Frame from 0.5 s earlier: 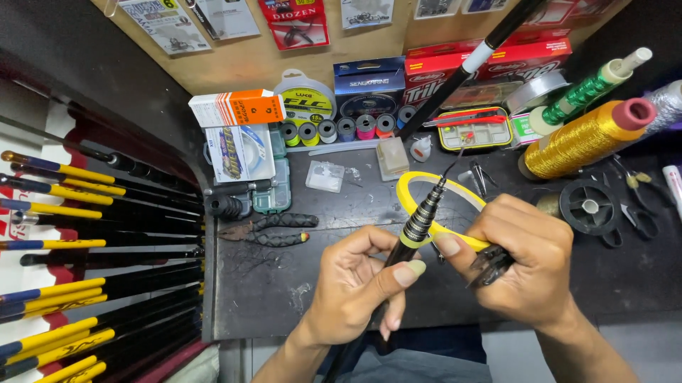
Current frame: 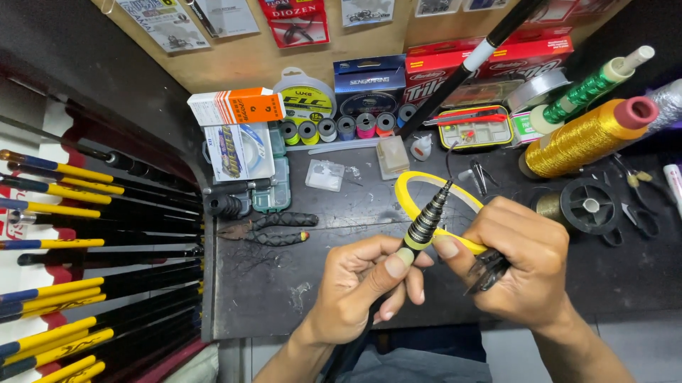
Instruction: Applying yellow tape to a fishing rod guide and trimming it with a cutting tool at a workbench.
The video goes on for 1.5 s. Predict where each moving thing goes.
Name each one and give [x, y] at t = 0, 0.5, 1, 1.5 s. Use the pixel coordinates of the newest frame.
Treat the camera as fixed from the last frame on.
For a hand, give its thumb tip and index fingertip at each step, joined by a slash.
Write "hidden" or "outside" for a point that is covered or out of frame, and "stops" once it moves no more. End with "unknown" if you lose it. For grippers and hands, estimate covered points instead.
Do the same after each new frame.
left hand: [402, 260]/[427, 261] [413, 266]/[406, 245] [415, 268]/[423, 260] [419, 252]/[413, 272]

